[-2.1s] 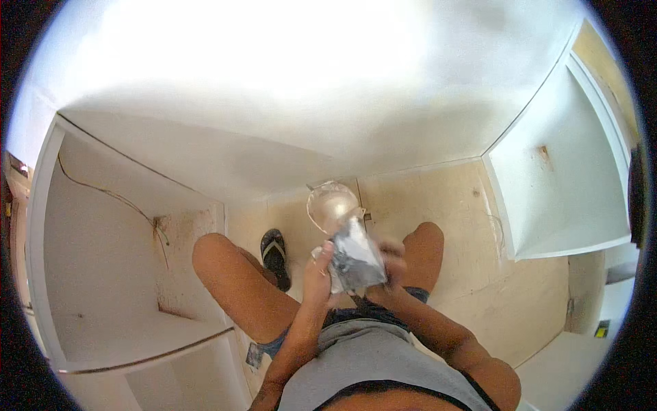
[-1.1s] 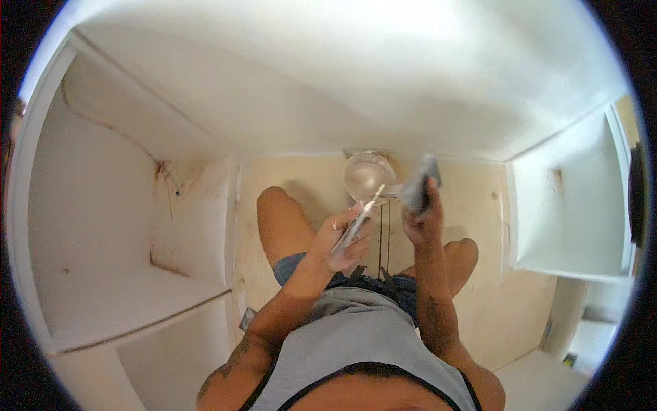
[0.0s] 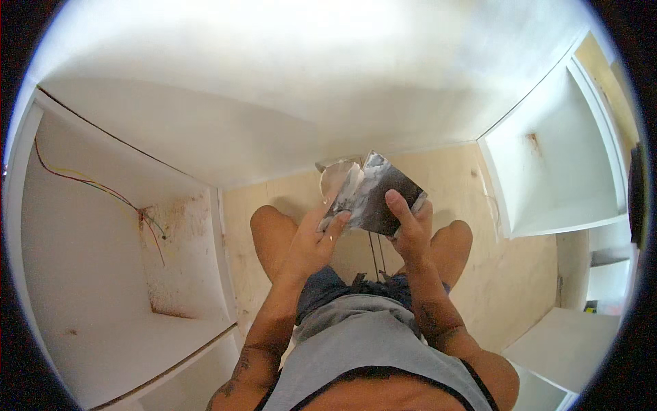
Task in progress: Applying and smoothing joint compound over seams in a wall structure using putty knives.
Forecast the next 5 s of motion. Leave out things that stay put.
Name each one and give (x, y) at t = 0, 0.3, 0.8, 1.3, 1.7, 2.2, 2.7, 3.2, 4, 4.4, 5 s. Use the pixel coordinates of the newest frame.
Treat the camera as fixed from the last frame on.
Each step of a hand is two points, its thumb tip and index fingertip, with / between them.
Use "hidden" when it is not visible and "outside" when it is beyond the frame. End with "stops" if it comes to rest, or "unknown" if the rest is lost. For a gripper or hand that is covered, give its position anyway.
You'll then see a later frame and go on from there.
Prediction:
flat metal putty blade: (340, 198) (353, 235) (347, 207) (339, 219) (313, 219) (323, 216) (392, 225) (428, 223) (427, 218) (426, 215) (388, 229)
dark metal putty blade: (385, 197) (384, 198) (375, 195) (355, 201) (372, 228) (370, 180) (437, 169) (461, 164) (456, 162) (446, 165) (407, 159)
open can of joint compound: (338, 180) (338, 180) (338, 180) (338, 180) (338, 180) (345, 179) (426, 175) (460, 171) (452, 179) (442, 181) (391, 198)
left hand: (346, 215)/(339, 185) (350, 225)/(345, 197) (331, 194)/(340, 192) (329, 216)/(327, 209) (290, 207)/(307, 207) (323, 185)/(330, 197) (392, 190)/(388, 197) (421, 187)/(414, 195) (421, 190)/(413, 194) (417, 188)/(412, 191) (360, 214)/(354, 212)
right hand: (392, 191)/(385, 190) (390, 189)/(381, 189) (374, 219)/(364, 197) (362, 213)/(361, 198) (378, 226)/(378, 229) (372, 185)/(375, 181) (441, 173)/(439, 173) (461, 176)/(460, 176) (460, 165)/(457, 165) (452, 162)/(448, 164) (404, 165)/(395, 163)

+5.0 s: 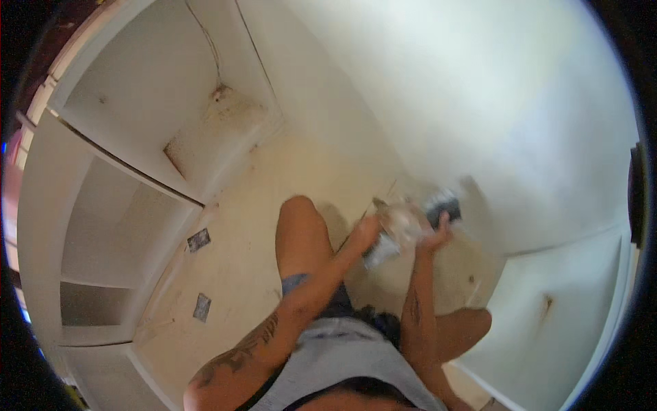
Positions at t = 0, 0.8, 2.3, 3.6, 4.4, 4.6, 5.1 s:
flat metal putty blade: (380, 252) (325, 236) (303, 218) (266, 207) (339, 201) (362, 210) (399, 234)
dark metal putty blade: (442, 209) (373, 188) (341, 214) (348, 225) (371, 233) (402, 185) (427, 191)
open can of joint compound: (402, 225) (351, 217) stops
left hand: (370, 220)/(367, 214) (326, 206)/(324, 196) (277, 202)/(300, 207) (244, 205)/(257, 198) (319, 186)/(336, 183) (342, 183)/(361, 183) (381, 202)/(395, 200)
right hand: (436, 210)/(431, 204) (382, 195)/(378, 196) (344, 222)/(345, 219) (351, 223)/(346, 212) (373, 232)/(364, 219) (403, 219)/(392, 207) (424, 228)/(427, 210)

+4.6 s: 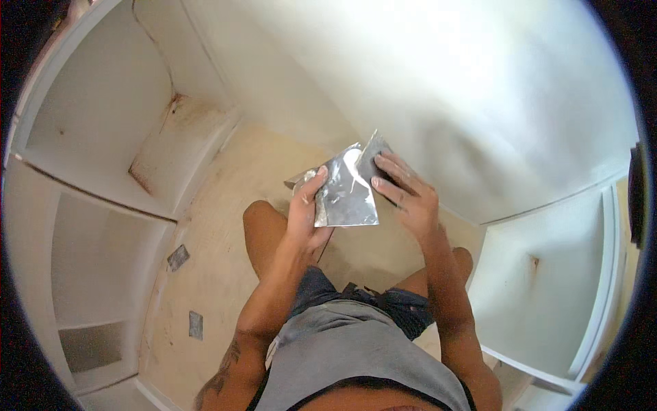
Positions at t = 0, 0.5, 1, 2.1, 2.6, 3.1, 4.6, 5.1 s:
flat metal putty blade: (343, 191) (381, 207) (419, 226) (369, 228) (363, 228) (363, 228) (462, 198) (402, 234)
dark metal putty blade: (377, 162) (399, 166) (446, 200) (568, 36) (555, 12) (493, 78) (471, 211) (573, 29)
left hand: (321, 169)/(338, 167) (361, 180)/(372, 178) (400, 202)/(401, 202) (356, 241)/(374, 221) (356, 238)/(372, 222) (355, 239)/(366, 223) (431, 206)/(475, 200) (383, 244)/(417, 232)
right hand: (382, 193)/(371, 183) (401, 199)/(402, 182) (460, 214)/(450, 204) (573, 62)/(576, 40) (566, 35)/(564, 19) (490, 90)/(489, 65) (478, 222)/(478, 208) (585, 48)/(581, 30)

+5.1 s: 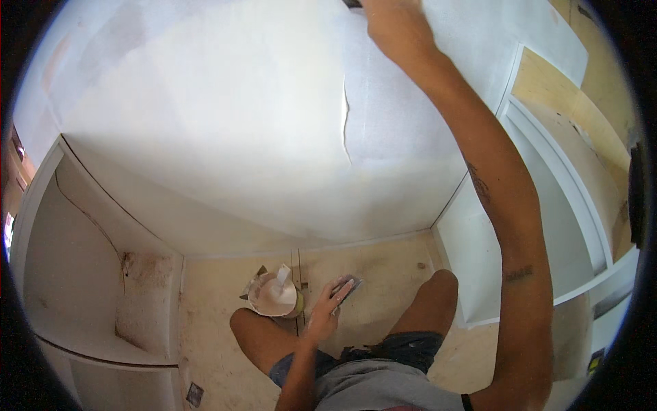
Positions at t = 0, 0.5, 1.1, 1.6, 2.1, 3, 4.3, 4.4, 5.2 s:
flat metal putty blade: (345, 290) (332, 301) (323, 300) (325, 268) (340, 266) (348, 284) (338, 270) (336, 273) (328, 283)
dark metal putty blade: (353, 4) (344, 17) (345, 153) (364, 193) (361, 247) (337, 6) (368, 290) (358, 247) (351, 137)
left hand: (337, 306)/(354, 282) (331, 317)/(337, 292) (322, 317)/(323, 301) (313, 271)/(321, 262) (315, 256)/(331, 251) (338, 300)/(359, 280) (311, 261)/(329, 258) (308, 259)/(326, 256) (301, 273)/(320, 268)
right hand: (374, 9)/outside (365, 21)/(353, 9) (349, 165)/(338, 148) (366, 204)/(359, 191) (369, 255)/(359, 239) (357, 8)/outside (358, 285)/(351, 267) (366, 255)/(353, 235) (358, 147)/(341, 131)

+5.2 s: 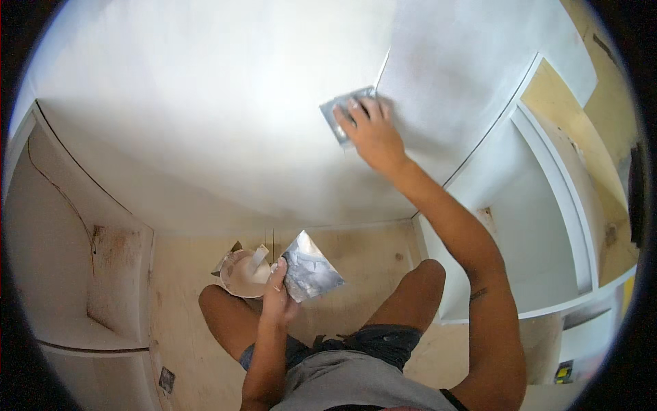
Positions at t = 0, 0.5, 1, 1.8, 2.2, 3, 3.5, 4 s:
flat metal putty blade: (308, 269) (299, 261) (341, 252) (330, 265) (301, 286) (300, 289) (296, 290) (302, 289)
dark metal putty blade: (348, 115) (360, 177) (380, 135) (437, 4) (395, 14) (364, 108) (366, 156) (422, 15)
left hand: (280, 258)/(299, 252) (272, 253)/(291, 248) (318, 232)/(333, 234) (317, 285)/(343, 265) (297, 304)/(313, 279) (300, 303)/(310, 277) (295, 305)/(304, 278) (295, 304)/(304, 279)
right hand: (354, 126)/(339, 107) (360, 191)/(352, 176) (350, 252)/(355, 231) (453, 32)/(444, 3) (421, 25)/outside (371, 126)/(362, 102) (368, 171)/(360, 154) (409, 36)/(426, 21)

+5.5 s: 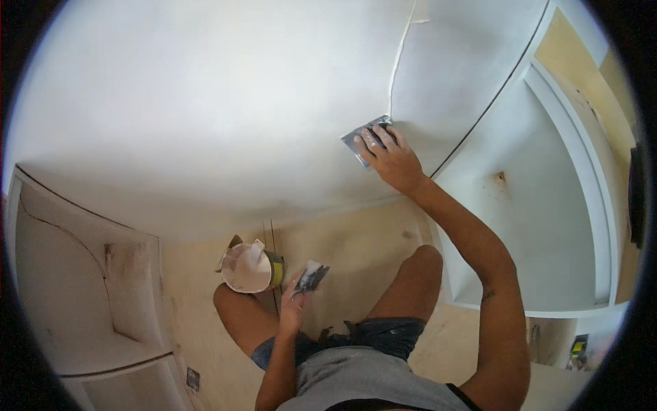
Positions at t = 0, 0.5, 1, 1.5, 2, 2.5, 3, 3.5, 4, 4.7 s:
flat metal putty blade: (310, 279) (329, 241) (334, 273) (356, 306) (295, 313) (334, 295) (296, 295) (297, 287) (301, 291) (311, 291)
dark metal putty blade: (368, 140) (377, 242) (374, 310) (385, 233) (398, 247) (460, 158) outside (378, 10) outside (384, 132)
left hand: (303, 295)/(304, 272) (300, 232)/(320, 229) (295, 257)/(318, 250) (327, 299)/(343, 289) (299, 329)/(312, 287) (310, 309)/(347, 302) (292, 309)/(307, 293) (300, 299)/(305, 276) (303, 305)/(312, 281) (313, 307)/(315, 276)
right hand: (368, 156)/(358, 139) (367, 252)/(365, 231) (355, 303)/(350, 289) (372, 275)/(378, 255) (401, 278)/(400, 277) (451, 183)/(445, 155) outside (403, 26)/outside outside (392, 141)/(380, 123)

